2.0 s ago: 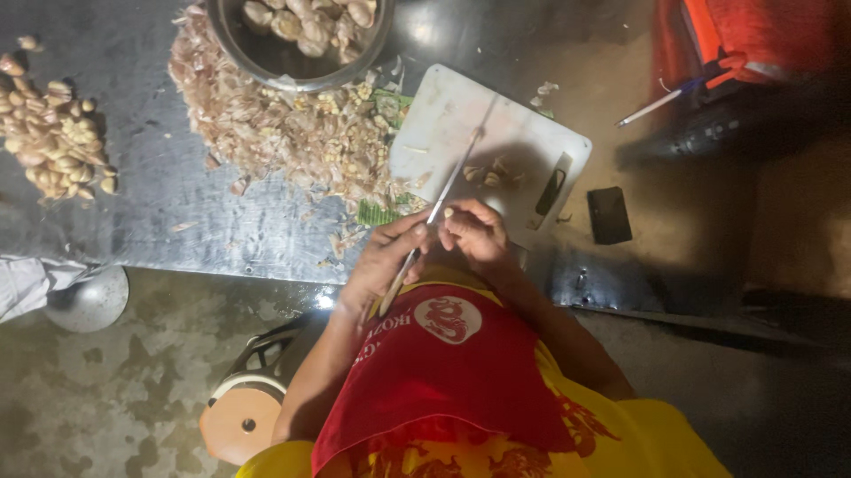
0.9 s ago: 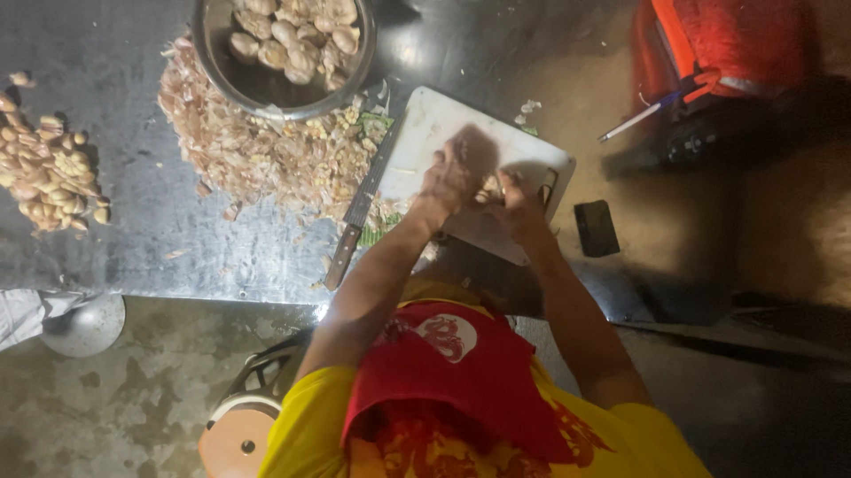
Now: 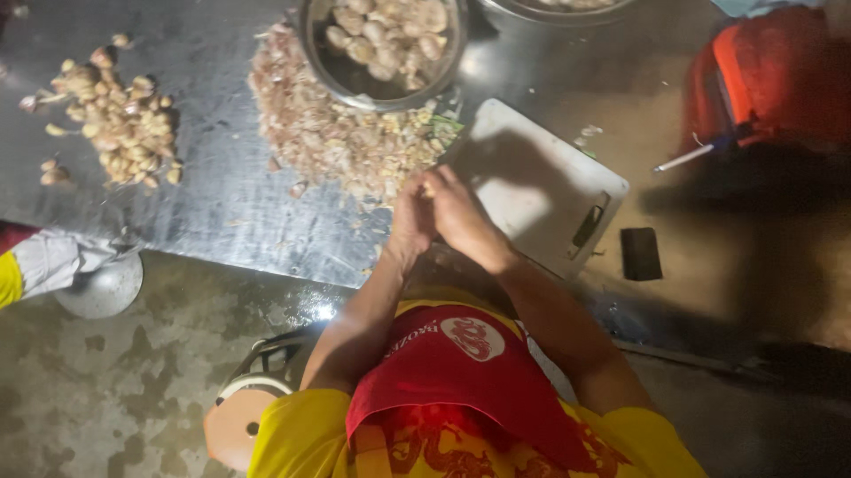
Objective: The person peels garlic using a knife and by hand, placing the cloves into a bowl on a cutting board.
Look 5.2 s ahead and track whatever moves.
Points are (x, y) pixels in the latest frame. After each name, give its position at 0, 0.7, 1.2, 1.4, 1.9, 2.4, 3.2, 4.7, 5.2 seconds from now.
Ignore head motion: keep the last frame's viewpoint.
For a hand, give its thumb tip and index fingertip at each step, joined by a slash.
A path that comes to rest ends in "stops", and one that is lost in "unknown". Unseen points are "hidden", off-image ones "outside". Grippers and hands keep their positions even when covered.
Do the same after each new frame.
long kitchen knife with wooden handle: (443, 194) (443, 194) (443, 194) (443, 194) (443, 194) (443, 194) (443, 194) (493, 222) (495, 210)
handful of garlic cloves: (425, 191) (109, 157) hidden hidden hidden hidden hidden hidden hidden
garlic bulb: hidden hidden hidden hidden hidden (418, 51) (518, 213) (510, 211) (503, 206)
left hand: (419, 175)/(433, 175) (112, 142)/(127, 149) (187, 131)/(125, 128) (158, 102)/(88, 99) (443, 89)/(441, 88) (445, 69)/(426, 61) (410, 243)/(404, 207) (447, 275)/(449, 252) (449, 264)/(451, 250)
right hand: (438, 194)/(419, 181) (463, 209)/(467, 196) (522, 254)/(527, 247) (529, 244)/(537, 236) (456, 238)/(461, 209) (504, 267)/(508, 254) (520, 225)/(521, 203) (512, 221)/(519, 205) (502, 214)/(511, 201)

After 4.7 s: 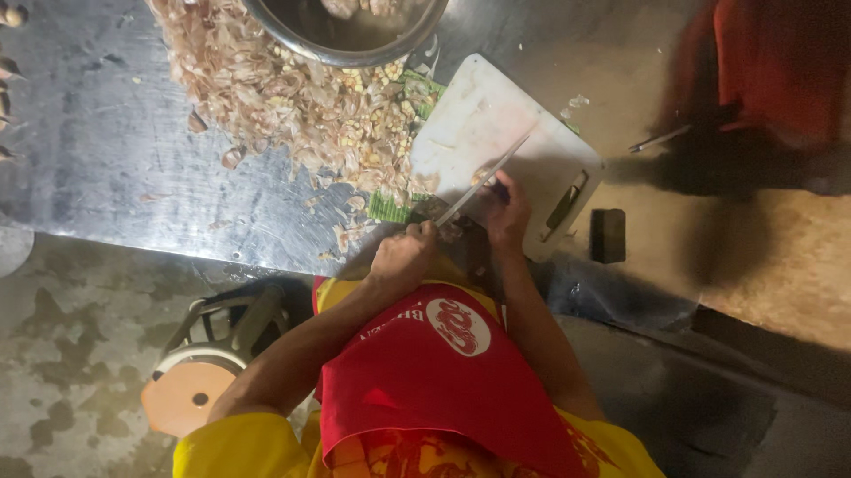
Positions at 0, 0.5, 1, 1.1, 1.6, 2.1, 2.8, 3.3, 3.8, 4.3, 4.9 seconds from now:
long kitchen knife with wooden handle: (469, 194) (473, 182) (481, 175) (481, 171) (471, 178) (457, 188) (456, 197) (488, 217) (428, 203) (491, 210) (493, 221)
garlic bulb: (485, 179) (480, 177) (485, 180) (483, 179) (486, 176) (478, 198) (465, 228) (476, 216) (463, 224) (480, 221) (478, 221)
left hand: (418, 250)/(421, 224) (422, 239)/(424, 224) (448, 215)/(442, 210) (449, 213)/(447, 194) (401, 248)/(400, 229) (428, 239)/(442, 190) (447, 229)/(451, 205) (467, 258)/(464, 211) (428, 212)/(438, 195) (463, 256)/(463, 214) (467, 264)/(466, 221)
right hand: (487, 190)/(496, 172) (479, 185)/(490, 171) (480, 184)/(488, 172) (479, 184)/(488, 172) (481, 174)/(492, 161) (481, 209)/(484, 186) (469, 236)/(464, 217) (475, 228)/(482, 206) (469, 236)/(468, 217) (470, 232)/(470, 210) (476, 233)/(478, 211)

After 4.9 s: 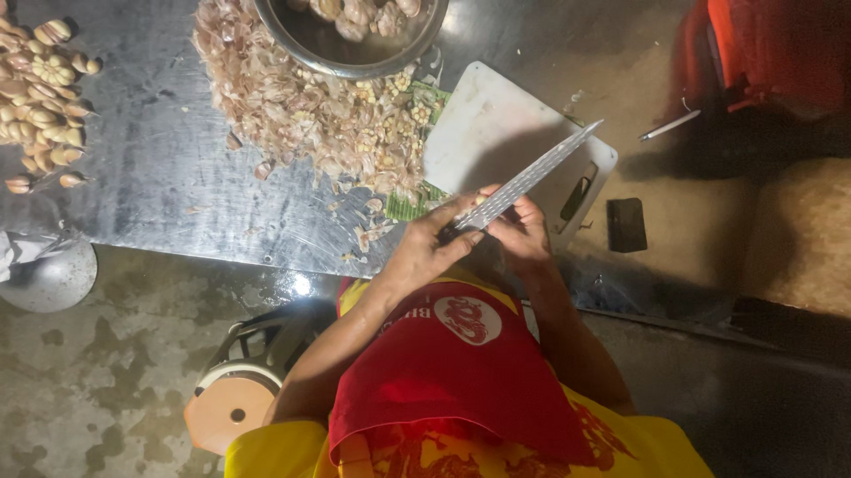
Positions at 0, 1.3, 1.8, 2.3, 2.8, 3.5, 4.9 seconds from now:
long kitchen knife with wooden handle: (499, 202) (499, 201) (491, 199) (454, 180) (503, 197) (440, 199) (457, 214)
garlic bulb: (485, 206) (486, 208) (488, 205) (483, 208) (485, 207) (482, 203) (470, 221)
left hand: (476, 242)/(473, 202) (471, 242)/(471, 204) (469, 233)/(472, 205) (447, 211)/(448, 190) (475, 239)/(475, 206) (442, 210)/(445, 193) (453, 227)/(461, 209)
right hand: (484, 218)/(485, 196) (482, 217)/(479, 199) (480, 217)/(479, 205) (481, 222)/(476, 202) (483, 216)/(486, 193) (484, 218)/(484, 194) (479, 223)/(472, 213)

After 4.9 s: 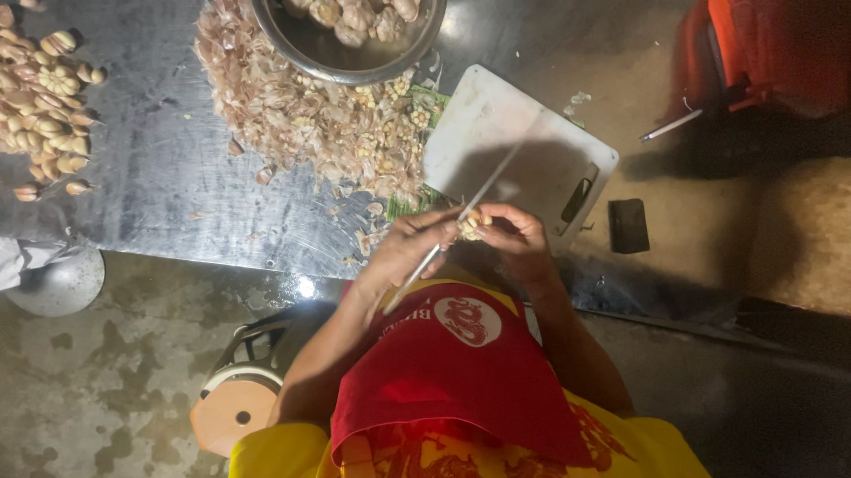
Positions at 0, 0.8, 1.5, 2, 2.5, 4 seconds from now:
long kitchen knife with wooden handle: (459, 219) (459, 205) (473, 193) (487, 192) (505, 207) (392, 158)
garlic bulb: (472, 226) (470, 220) (483, 212) (490, 213) (489, 211) (489, 205)
left hand: (454, 232)/(463, 213) (448, 218)/(461, 205) (460, 224)/(457, 190) (471, 224)/(467, 191) (481, 250)/(478, 206) (394, 189)/(394, 170)
right hand: (481, 228)/(474, 217) (475, 227)/(466, 207) (479, 220)/(479, 205) (480, 222)/(479, 206) (494, 227)/(492, 203) (469, 209)/(471, 197)

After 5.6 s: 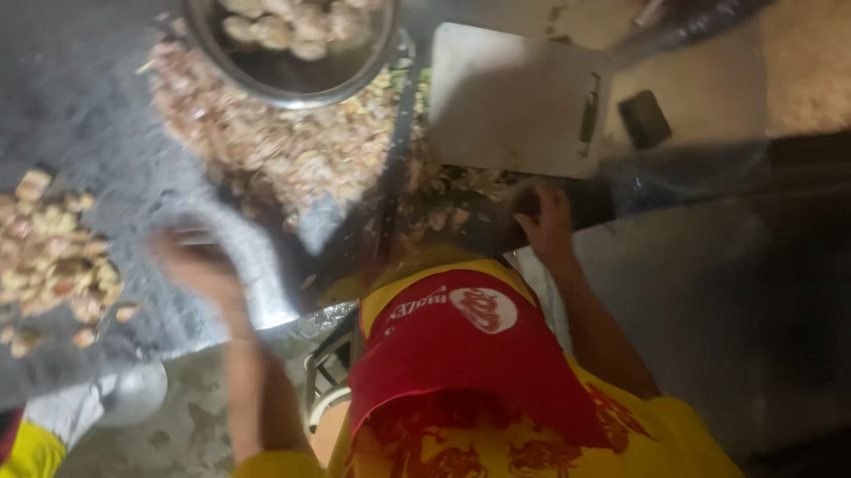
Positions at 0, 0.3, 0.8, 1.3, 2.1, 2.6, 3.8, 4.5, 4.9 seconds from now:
long kitchen knife with wooden handle: (396, 166) (396, 166) (426, 166) (432, 167) (442, 169) (436, 189) stops
garlic bulb: hidden hidden hidden hidden (509, 128) (651, 191) hidden hidden hidden
left hand: (177, 240)/(181, 219) (433, 231)/(413, 195) (435, 218)/(433, 195) (440, 219)/(439, 197) (422, 216)/(421, 192) (389, 182)/(384, 164) (253, 410)/(219, 394) (317, 342)/(297, 324) (363, 301)/(350, 281)
right hand: (521, 214)/(538, 187) (539, 209)/(559, 184) (491, 195)/(487, 171) (439, 38)/(412, 6) (492, 136)/(501, 111) (640, 181)/(637, 178) outside outside outside

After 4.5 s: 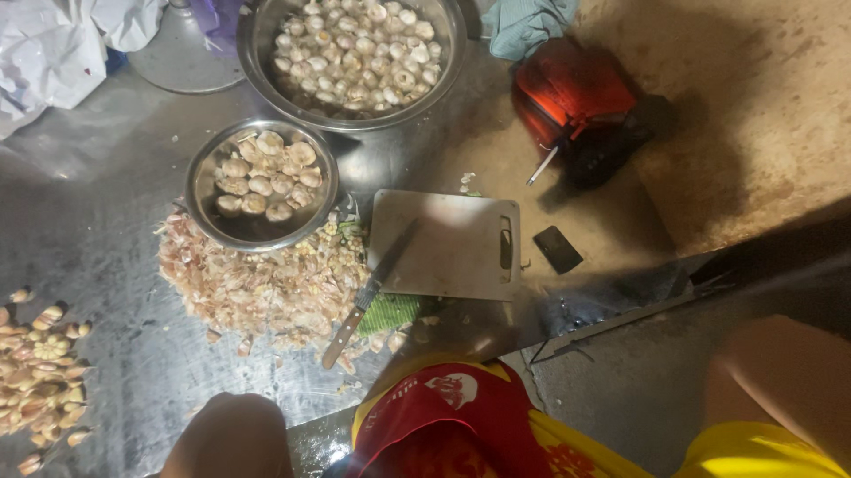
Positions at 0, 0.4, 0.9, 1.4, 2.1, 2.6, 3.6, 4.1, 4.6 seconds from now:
long kitchen knife with wooden handle: (371, 289) (371, 289) (376, 277) (391, 250) (420, 268) (424, 277) (425, 266) (433, 262) (424, 262)
garlic bulb: hidden hidden (449, 260) (434, 257) (433, 254) (433, 255) (434, 265) (433, 264) (430, 259)
left hand: (249, 363)/(234, 351) (284, 334)/(273, 319) (375, 334)/(350, 300) (382, 312)/(373, 295) (402, 318)/(401, 318) (397, 342)/(397, 320) (413, 305)/(408, 301) (423, 290)/(419, 287) (422, 302)/(409, 293)
right hand: (679, 201)/(680, 184) (619, 195)/(619, 179) (453, 265)/(449, 246) (432, 267)/(430, 246) (435, 263)/(436, 245) (437, 263)/(439, 250) (439, 269)/(440, 255) (437, 267)/(439, 256) (431, 265)/(433, 252)

